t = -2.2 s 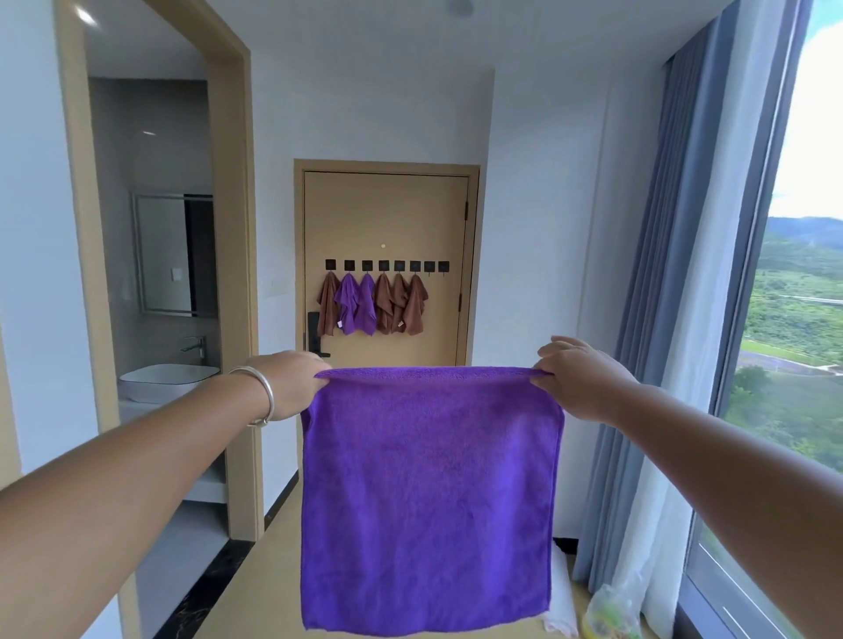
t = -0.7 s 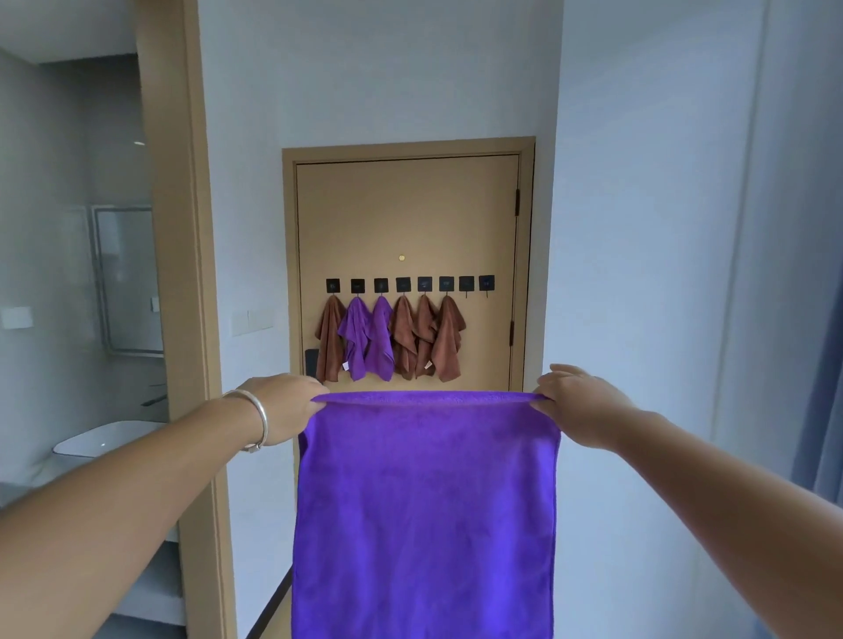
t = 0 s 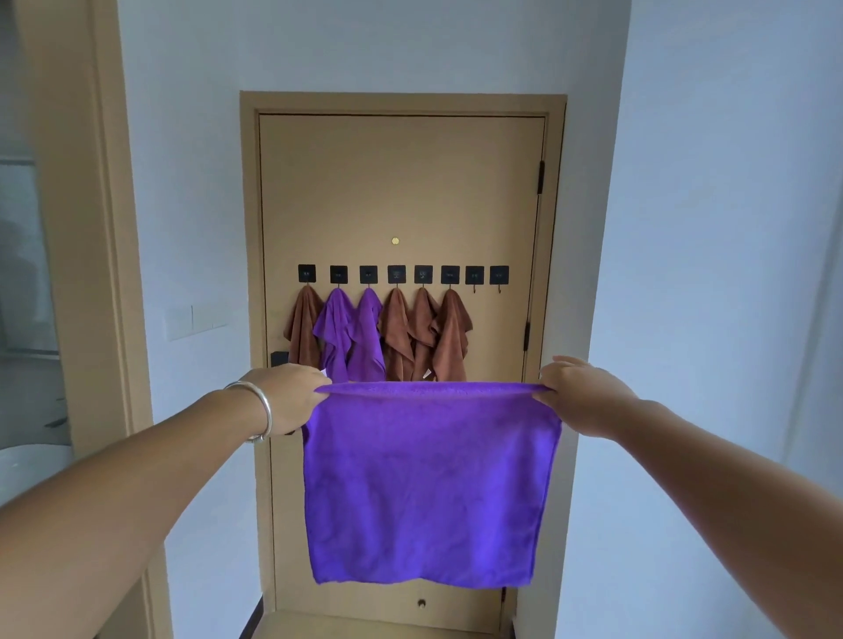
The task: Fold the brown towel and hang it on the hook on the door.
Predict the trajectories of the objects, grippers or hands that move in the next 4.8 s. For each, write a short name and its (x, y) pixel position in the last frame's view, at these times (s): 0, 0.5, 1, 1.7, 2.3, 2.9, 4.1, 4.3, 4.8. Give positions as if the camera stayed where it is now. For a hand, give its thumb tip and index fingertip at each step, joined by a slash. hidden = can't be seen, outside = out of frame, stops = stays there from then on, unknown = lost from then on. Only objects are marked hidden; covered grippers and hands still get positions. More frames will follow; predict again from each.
purple towel: (425, 484) (454, 422) (470, 380) (467, 333) (471, 330) (464, 339) (474, 340) stops
left hand: (326, 387)/(318, 407) (381, 343)/(376, 357) (416, 324)/(411, 332) (426, 295)/(440, 289) (442, 287)/(448, 281) (456, 295)/(457, 295) (469, 324)/(466, 315) (475, 332)/(468, 316) (454, 336)/(463, 328)
right hand: (531, 385)/(549, 403) (519, 342)/(528, 354) (525, 329)/(531, 337) (516, 292)/(506, 296) (492, 285)/(495, 283) (487, 300)/(483, 299) (483, 311)/(483, 305) (481, 324)/(483, 308) (486, 328)/(487, 314)

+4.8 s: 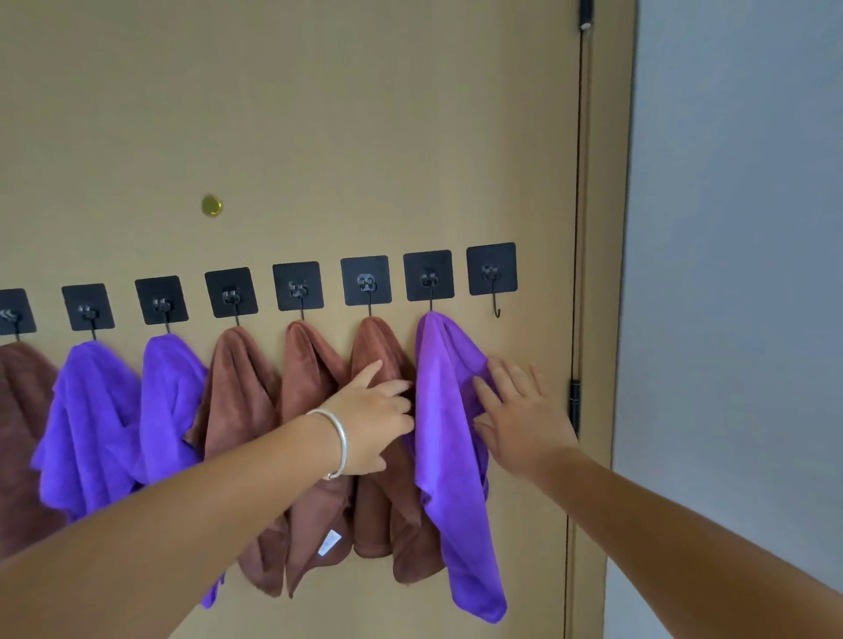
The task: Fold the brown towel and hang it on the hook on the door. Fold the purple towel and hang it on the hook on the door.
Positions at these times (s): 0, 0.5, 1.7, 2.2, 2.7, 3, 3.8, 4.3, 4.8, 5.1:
left hand: (387, 454)/(412, 419) (447, 411)/(450, 342) unknown
right hand: (472, 415)/(473, 371) (519, 428)/(540, 369) unknown

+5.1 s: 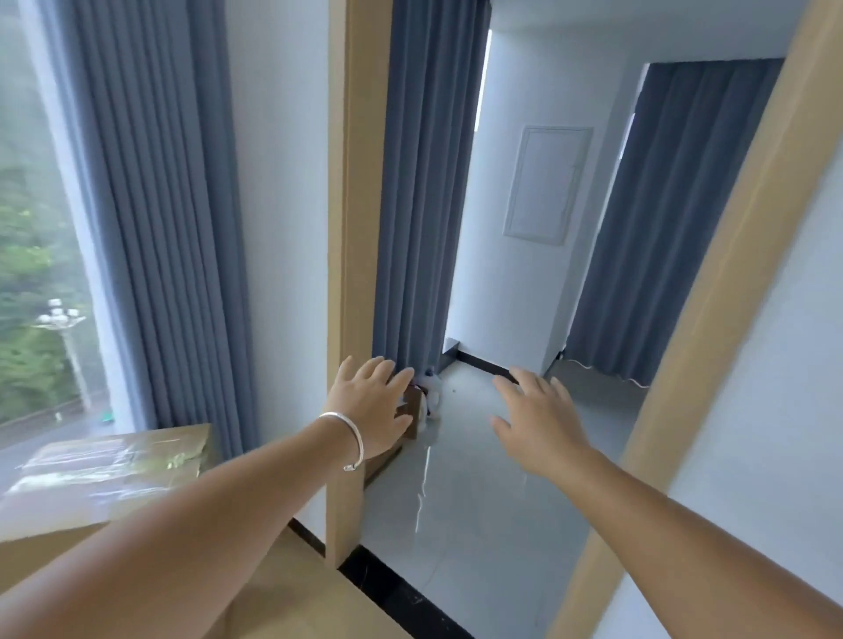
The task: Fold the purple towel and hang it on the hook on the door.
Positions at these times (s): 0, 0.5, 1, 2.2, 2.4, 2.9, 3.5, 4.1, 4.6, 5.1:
left hand: (414, 410)/(413, 364) (191, 409)/(169, 364) outside outside outside outside outside unknown
right hand: (493, 414)/(495, 380) (273, 379)/(267, 348) (100, 498)/(87, 474) outside outside outside outside outside outside outside

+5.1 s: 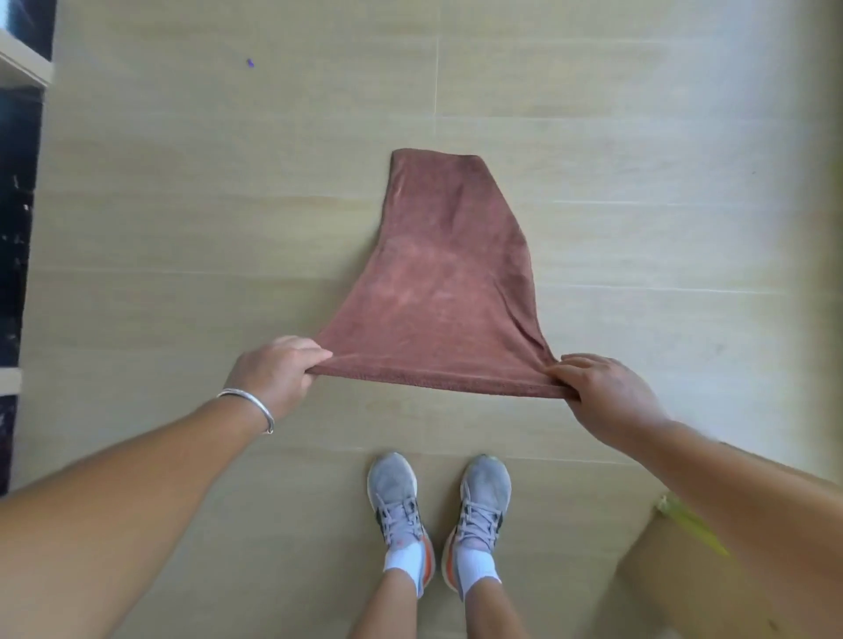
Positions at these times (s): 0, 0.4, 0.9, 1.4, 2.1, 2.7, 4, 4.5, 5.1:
brown towel: (445, 283) (435, 338) (445, 320) (448, 314) (449, 296) (418, 238) hidden hidden hidden
left hand: (307, 367)/(331, 351) (337, 416)/(343, 415) (375, 248)/(373, 250) (408, 366)/(421, 329) (383, 343)/(398, 318) (223, 149)/(178, 178) unknown
right hand: (568, 393)/(547, 378) (541, 439)/(524, 437) (533, 271)/(532, 278) (495, 394)/(486, 355) (518, 349)/(506, 328) (687, 170)/(623, 170) unknown

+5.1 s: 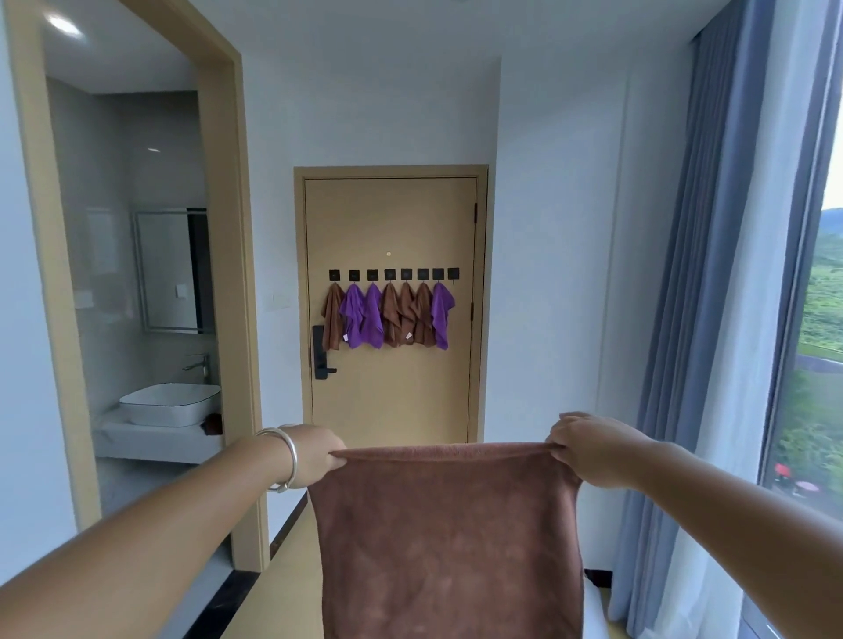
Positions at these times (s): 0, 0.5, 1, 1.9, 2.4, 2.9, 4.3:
brown towel: (450, 547) (459, 431) (437, 395) (418, 353) (431, 345) (437, 324) (451, 304)
left hand: (341, 455)/(323, 472) (385, 378)/(373, 388) (382, 355)/(373, 361) (382, 336)/(377, 337) (398, 323)/(393, 327) (412, 299)/(408, 302) (432, 282)/(437, 278)
right hand: (550, 444)/(553, 459) (520, 366)/(521, 380) (488, 352)/(488, 362) (455, 332)/(457, 339) (461, 318)/(463, 323) (468, 297)/(470, 301) (467, 280)/(466, 278)

